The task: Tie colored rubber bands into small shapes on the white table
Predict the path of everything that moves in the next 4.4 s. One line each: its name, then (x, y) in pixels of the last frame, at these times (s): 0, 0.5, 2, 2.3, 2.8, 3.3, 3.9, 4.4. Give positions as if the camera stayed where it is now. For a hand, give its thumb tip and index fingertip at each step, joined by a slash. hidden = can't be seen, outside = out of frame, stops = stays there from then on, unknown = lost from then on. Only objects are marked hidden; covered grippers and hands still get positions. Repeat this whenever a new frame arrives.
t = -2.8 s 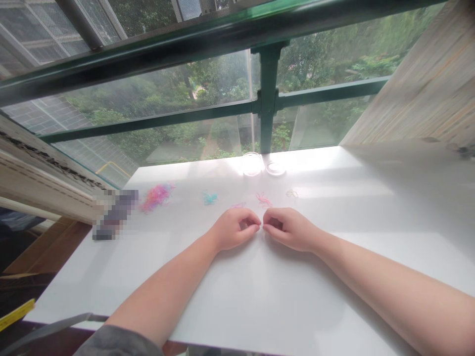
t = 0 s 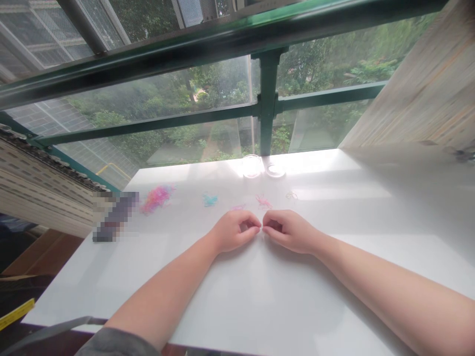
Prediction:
small pinkish-purple rubber band: (261, 228) (261, 228) (261, 224) (259, 226) (243, 208) (240, 210) hidden hidden
left hand: (256, 229)/(260, 231) (256, 230)/(260, 230) (257, 226)/(259, 225) (257, 226)/(258, 225) (239, 209)/(241, 209) (234, 209)/(236, 207) (213, 199)/(218, 196) (172, 200)/(166, 191)

